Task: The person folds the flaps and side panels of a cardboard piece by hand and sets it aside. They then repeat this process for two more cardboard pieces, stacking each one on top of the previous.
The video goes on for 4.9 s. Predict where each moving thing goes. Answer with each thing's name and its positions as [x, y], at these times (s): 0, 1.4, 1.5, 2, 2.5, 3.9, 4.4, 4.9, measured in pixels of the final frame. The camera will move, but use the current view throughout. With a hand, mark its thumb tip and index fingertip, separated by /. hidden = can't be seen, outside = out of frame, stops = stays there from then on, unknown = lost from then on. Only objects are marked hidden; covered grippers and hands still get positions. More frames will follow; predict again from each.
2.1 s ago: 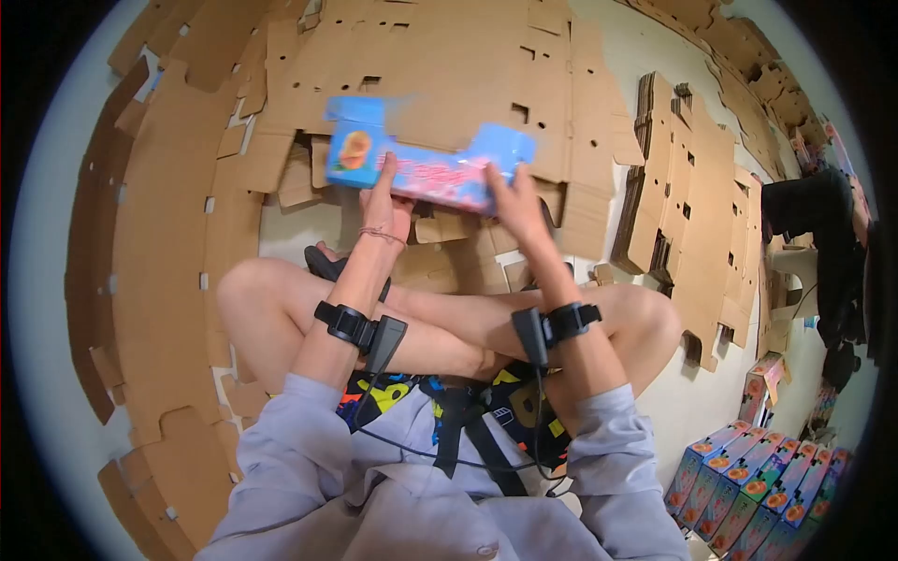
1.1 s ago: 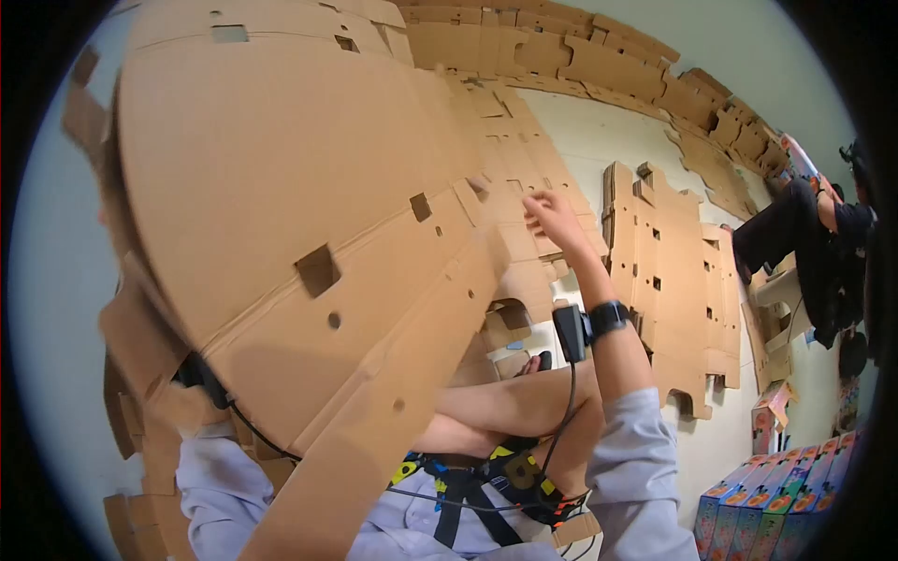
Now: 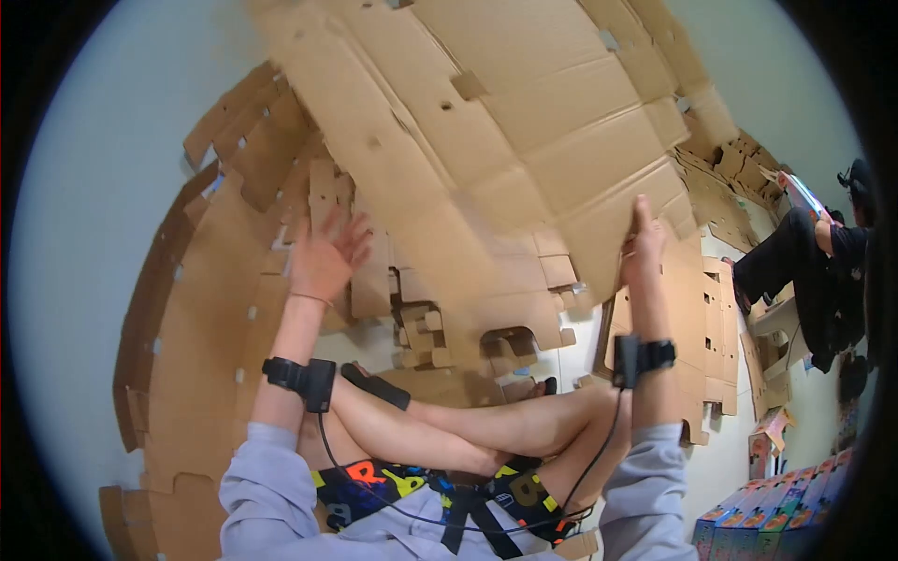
die-cut cardboard box blank with colorful print: [505, 119] [463, 224] [462, 224] [462, 217] [463, 210] [464, 222] [464, 212] [463, 221]
left hand: [309, 220]/[344, 208] [435, 296]/[406, 264] [435, 301]/[421, 275] [428, 293]/[415, 282] [437, 278]/[407, 267] [433, 296]/[403, 286] [415, 277]/[394, 273] [341, 263]/[332, 260]
right hand: [636, 201]/[626, 208] [512, 297]/[518, 271] [511, 304]/[514, 286] [509, 295]/[516, 281] [502, 277]/[526, 268] [509, 294]/[535, 284] [519, 285]/[532, 274] [594, 275]/[584, 278]

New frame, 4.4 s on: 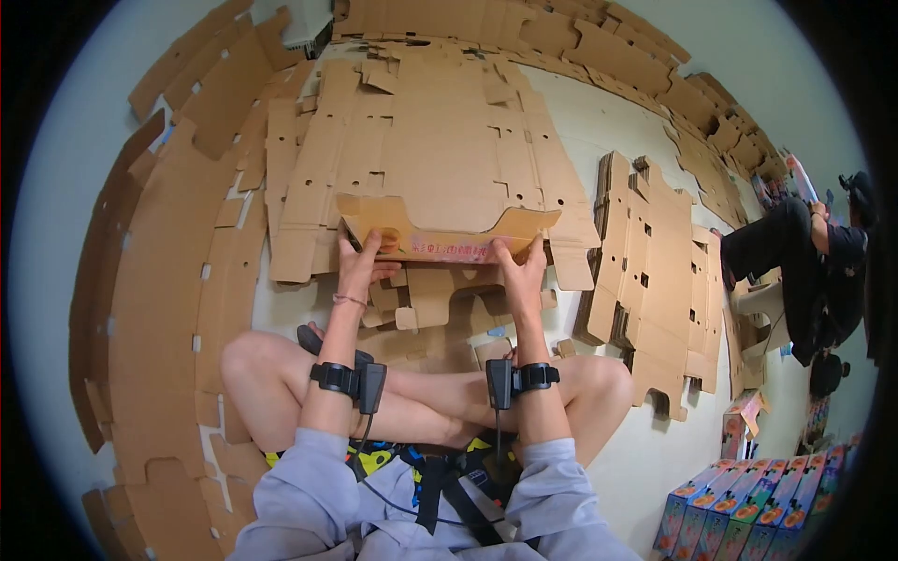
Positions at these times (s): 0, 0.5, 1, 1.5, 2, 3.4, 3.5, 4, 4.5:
die-cut cardboard box blank with colorful print: [438, 151] [437, 162] [438, 174] [452, 171] [665, 172] [674, 280] [673, 279] [669, 269] [669, 269]
left hand: [377, 227]/[354, 222] [290, 213]/[283, 209] [291, 221]/[272, 212] [308, 211]/[302, 199] [529, 170]/[518, 153] [467, 247]/[448, 259] [266, 243]/[259, 270] [241, 441]/[237, 434] [227, 468]/[236, 470]
right hand: [500, 240]/[515, 227] [584, 233]/[572, 235] [583, 264]/[585, 267] [594, 233]/[599, 231] [791, 270]/[795, 267] [624, 381]/[657, 371] [624, 382]/[657, 371] [623, 381]/[657, 369] [620, 374]/[656, 370]

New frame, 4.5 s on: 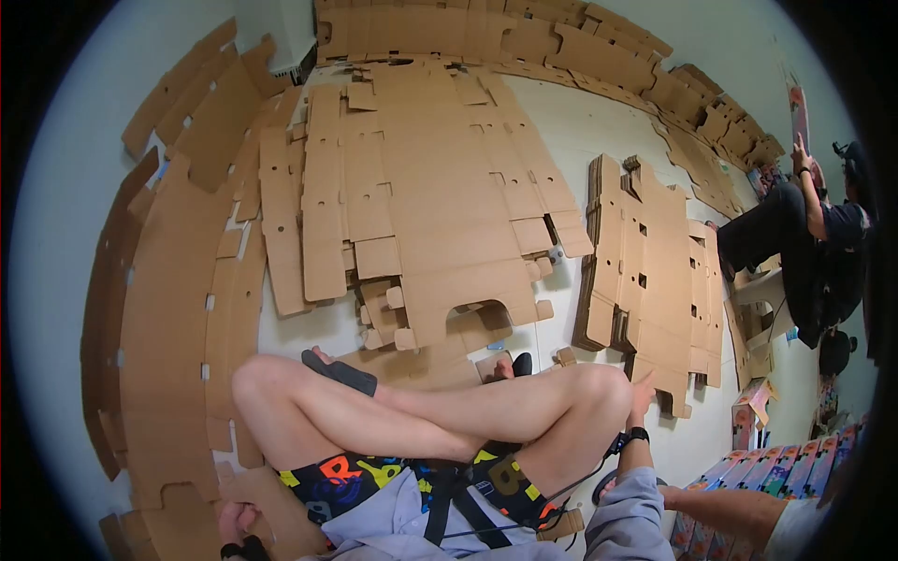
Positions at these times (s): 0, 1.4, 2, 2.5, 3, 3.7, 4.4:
left hand: [242, 490]/[250, 491] [266, 472]/[269, 473] [267, 471]/[270, 473] [269, 468]/[271, 470] [245, 499]/[247, 503] [427, 353]/[417, 300] [355, 275]/[334, 271]
right hand: [622, 377]/[658, 370] [626, 386]/[657, 373] [625, 384]/[657, 372] [625, 385]/[657, 372] [637, 360]/[651, 367] [496, 323]/[507, 276] [494, 275]/[505, 272]

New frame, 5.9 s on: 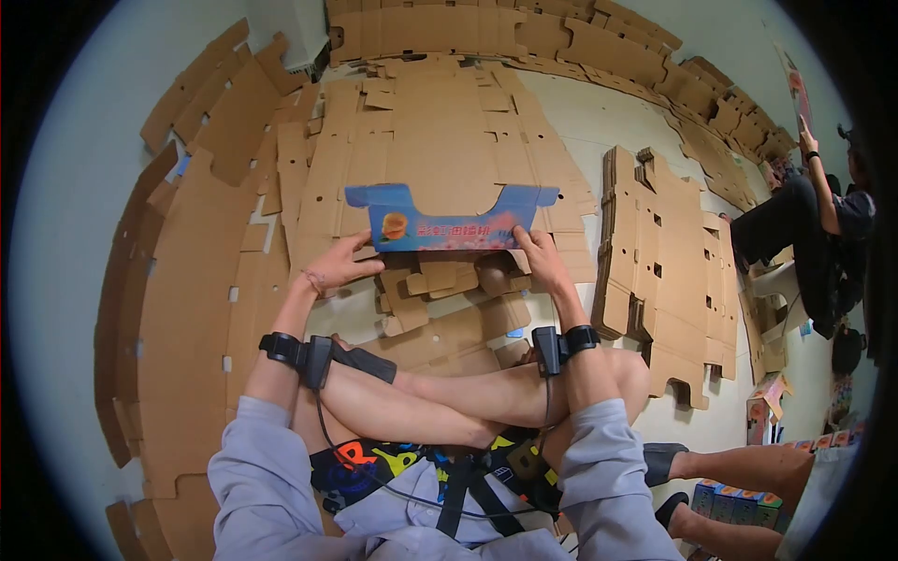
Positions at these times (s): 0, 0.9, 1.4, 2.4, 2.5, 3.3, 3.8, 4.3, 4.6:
die-cut cardboard box blank with colorful print: [438, 161] [445, 160] [447, 159] [459, 200] [459, 202] [449, 205] [445, 201] stops
left hand: [378, 260]/[378, 233] [411, 233]/[400, 242] [413, 240]/[386, 212] [287, 258]/[292, 214] [294, 269]/[303, 220] [330, 234]/[323, 230] [357, 231]/[352, 195] [401, 232]/[378, 205] [392, 222]/[371, 200]
right hand: [513, 233]/[514, 244] [500, 215]/[497, 228] [490, 218]/[506, 216] [607, 262]/[600, 256] [606, 257]/[600, 253] [566, 229]/[577, 230] [530, 240]/[538, 209] [494, 235]/[521, 212] [519, 213]/[533, 209]

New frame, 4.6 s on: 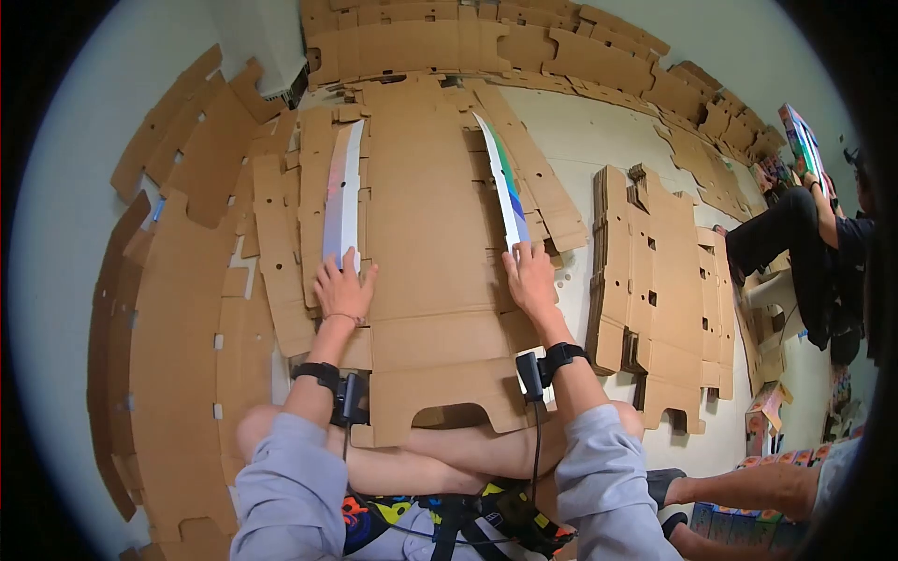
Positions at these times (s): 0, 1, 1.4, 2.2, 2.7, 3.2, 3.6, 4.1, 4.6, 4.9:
die-cut cardboard box blank with colorful print: [428, 238] [432, 255] [431, 254] [429, 242] [429, 205] [428, 193] [426, 190] [430, 212] [431, 220] [435, 259]
left hand: [371, 272]/[348, 248] [302, 290]/[297, 270] [352, 332]/[342, 306] [370, 363]/[397, 327] [379, 290]/[383, 291] [390, 250]/[375, 272] [386, 255]/[364, 262] [383, 284]/[366, 293] [307, 251]/[333, 263] [282, 281]/[266, 278]
right hand: [505, 258]/[520, 252] [574, 264]/[578, 256] [527, 315]/[532, 298] [512, 357]/[482, 328] [501, 275]/[489, 287] [482, 246]/[491, 262] [481, 249]/[500, 247] [487, 281]/[502, 282] [564, 237]/[526, 253] [579, 280]/[595, 270]

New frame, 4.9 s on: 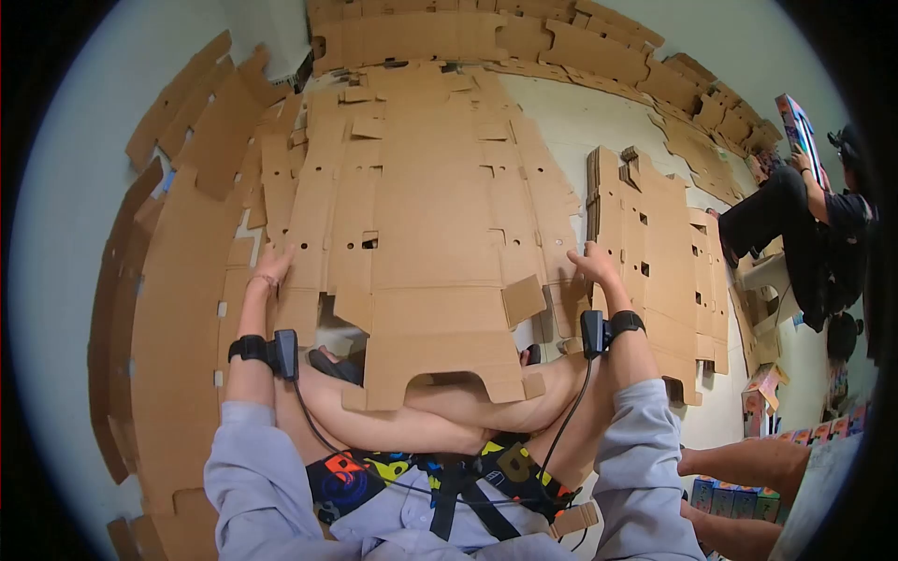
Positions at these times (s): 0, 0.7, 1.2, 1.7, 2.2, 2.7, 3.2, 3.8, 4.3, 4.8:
die-cut cardboard box blank with colorful print: [435, 224] [433, 232] [452, 242] [444, 244] [439, 243] [439, 238] [441, 241] stops
left hand: [288, 244]/[272, 244] [315, 206]/[319, 202] [395, 243]/[390, 224] [438, 282]/[421, 243] [405, 254]/[407, 231] [426, 205]/[403, 184] [439, 217]/[413, 185] [430, 217]/[422, 189] [432, 219]/[427, 194] [431, 224]/[428, 198]
right hand: [572, 245]/[587, 238] [545, 217]/[563, 211] [526, 206]/[518, 211] [499, 214]/[492, 215] [462, 245]/[471, 224] [466, 243]/[473, 223] [461, 216]/[474, 199] [436, 210]/[469, 191] stops

